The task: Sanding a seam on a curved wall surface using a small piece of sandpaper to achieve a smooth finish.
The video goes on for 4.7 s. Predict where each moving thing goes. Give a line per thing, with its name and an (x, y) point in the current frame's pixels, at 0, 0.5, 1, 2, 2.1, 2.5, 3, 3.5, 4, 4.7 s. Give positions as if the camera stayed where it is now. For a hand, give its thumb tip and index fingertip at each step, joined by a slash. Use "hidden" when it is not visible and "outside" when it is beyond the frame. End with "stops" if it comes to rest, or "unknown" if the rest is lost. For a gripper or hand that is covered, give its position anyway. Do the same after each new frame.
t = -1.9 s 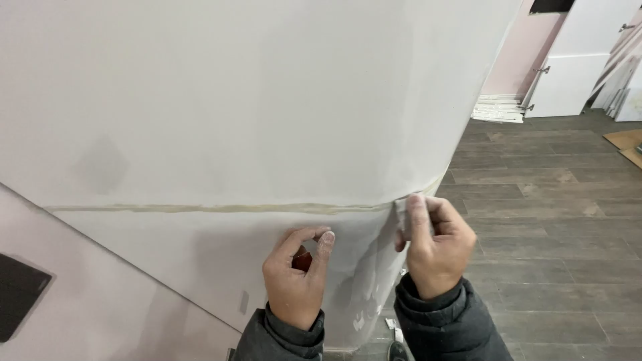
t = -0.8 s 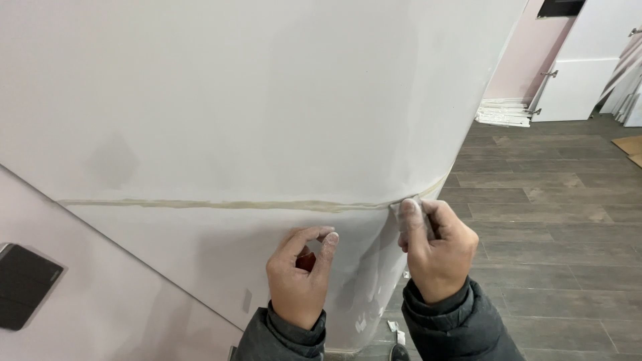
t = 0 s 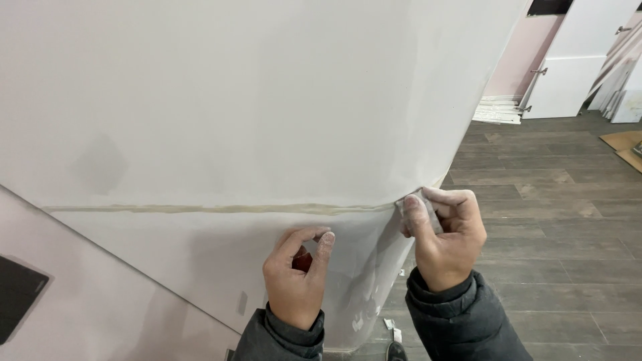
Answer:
small folded gray sandpaper: (421, 209) (420, 207) (411, 214) (415, 212) (393, 223) (399, 217) (410, 215) (411, 217) (403, 220) (431, 212)
right hand: (411, 200)/(426, 200) (409, 195)/(422, 196) (396, 205)/(409, 201) (398, 202)/(412, 197) (376, 216)/(388, 213) (385, 212)/(397, 207) (392, 204)/(407, 201) (393, 212)/(413, 204) (388, 213)/(398, 214) (421, 201)/(427, 204)

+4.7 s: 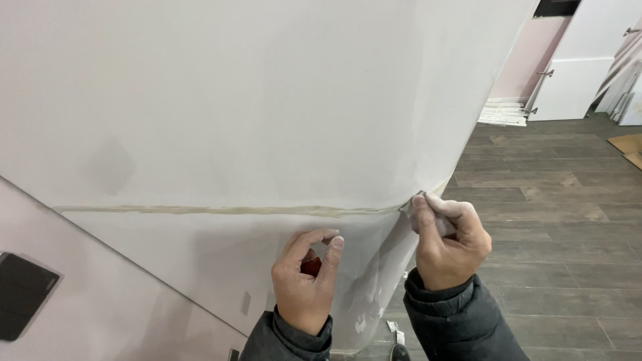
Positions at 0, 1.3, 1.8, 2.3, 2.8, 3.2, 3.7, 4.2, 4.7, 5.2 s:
small folded gray sandpaper: (431, 212) (436, 205) (423, 213) (420, 217) (412, 217) (438, 204) (435, 204) (444, 204) (402, 216) (420, 215)
left hand: (337, 243)/(337, 236) (341, 244)/(339, 236) (342, 242)/(341, 239) (346, 239)/(346, 238) (337, 242)/(337, 240) (338, 243)/(337, 239) (340, 242)/(339, 239) (343, 244)/(342, 243) (339, 247)/(338, 244) (342, 248)/(341, 248)
right hand: (421, 201)/(427, 204) (432, 188)/(434, 197) (405, 205)/(416, 198) (402, 210)/(411, 203) (396, 208)/(404, 205) (431, 188)/(436, 196) (428, 191)/(433, 194) (432, 192)/(440, 187) (387, 213)/(411, 197) (405, 206)/(420, 202)

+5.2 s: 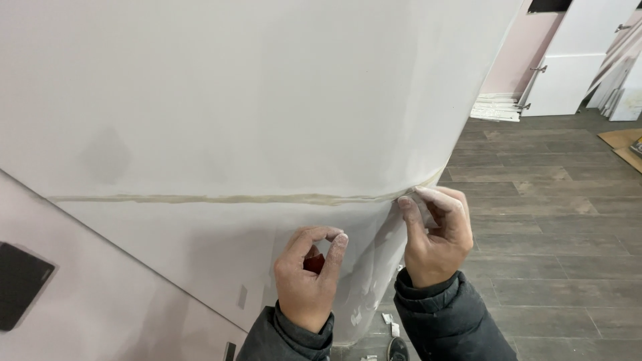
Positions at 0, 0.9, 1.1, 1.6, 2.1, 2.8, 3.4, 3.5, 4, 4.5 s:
small folded gray sandpaper: (418, 206) (416, 204) (408, 207) (399, 211) (401, 213) (399, 216) (393, 213) (401, 209) (426, 205) (415, 212)
right hand: (404, 197)/(418, 193) (403, 201)/(428, 187) (393, 203)/(412, 203) (383, 207)/(401, 206) (381, 207)/(401, 209) (382, 210)/(394, 206) (375, 207)/(392, 207) (386, 200)/(404, 205) (412, 193)/(430, 200) (403, 201)/(420, 210)

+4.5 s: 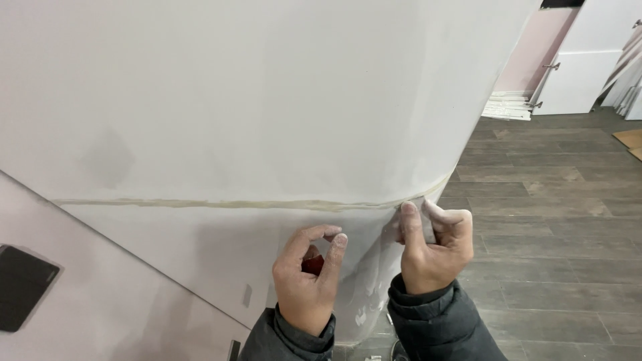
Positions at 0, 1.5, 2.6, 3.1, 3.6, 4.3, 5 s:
small folded gray sandpaper: (421, 218) (398, 223) (395, 223) (405, 222) (417, 219) (402, 220) (398, 221)
right hand: (409, 207)/(427, 216) (384, 219)/(405, 218) (384, 215)/(400, 219) (396, 213)/(412, 220) (408, 204)/(422, 214) (398, 209)/(410, 214) (378, 214)/(394, 218)

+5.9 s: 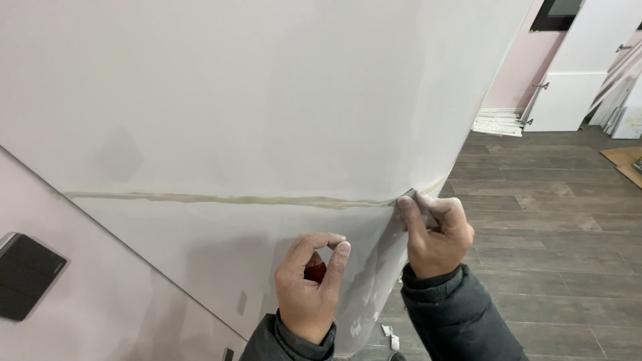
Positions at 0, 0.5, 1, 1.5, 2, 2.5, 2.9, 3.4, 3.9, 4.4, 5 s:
small folded gray sandpaper: (419, 209) (413, 210) (411, 212) (419, 210) (422, 211) (412, 207) (429, 257) (444, 289) (420, 296) (429, 303) (429, 296)
small dark red object: (316, 272) (315, 268) (303, 269) (304, 269) (307, 276) (330, 292) (388, 292) (404, 310) (387, 323) (391, 328) (396, 324)
left hand: (344, 246)/(343, 246) (343, 242)/(343, 243) (331, 245)/(332, 244) (331, 246)/(332, 246) (333, 250)/(333, 248) (356, 260)/(355, 256) (422, 269)/(408, 243) (448, 302)/(439, 272) (415, 297)/(413, 288) (422, 298)/(419, 291) (431, 297)/(430, 300)
right hand: (405, 199)/(418, 205) (397, 201)/(411, 206) (393, 207)/(407, 206) (402, 204)/(418, 205) (403, 204)/(418, 203) (391, 205)/(408, 203) (432, 261)/(438, 240) (449, 286)/(455, 255) (426, 300)/(417, 271) (444, 304)/(423, 297) (432, 296)/(434, 300)

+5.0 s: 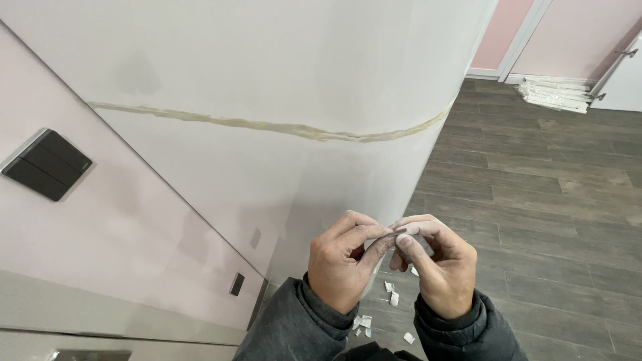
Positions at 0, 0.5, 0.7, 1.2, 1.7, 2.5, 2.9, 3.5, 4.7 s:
small folded gray sandpaper: (395, 235) (382, 209) (369, 201) (370, 171) (378, 169) (357, 167) (348, 162) (358, 165) (352, 161)
small dark red object: (356, 253) (337, 228) (327, 212) (297, 182) (296, 179) (268, 190) (279, 191) (272, 187) (262, 181)
left hand: (394, 234)/(393, 236) (368, 212)/(368, 212) (355, 195)/(355, 200) (328, 170)/(328, 175) (326, 168)/(329, 170) (297, 178)/(301, 180) (309, 183)/(313, 183) (302, 177)/(304, 179) (293, 170)/(296, 169)
right hand: (401, 237)/(402, 240) (387, 205)/(384, 211) (369, 195)/(367, 200) (376, 158)/(367, 178) (387, 155)/(380, 162) (367, 152)/(361, 169) (349, 149)/(346, 158) (363, 152)/(357, 166) (357, 149)/(352, 171)

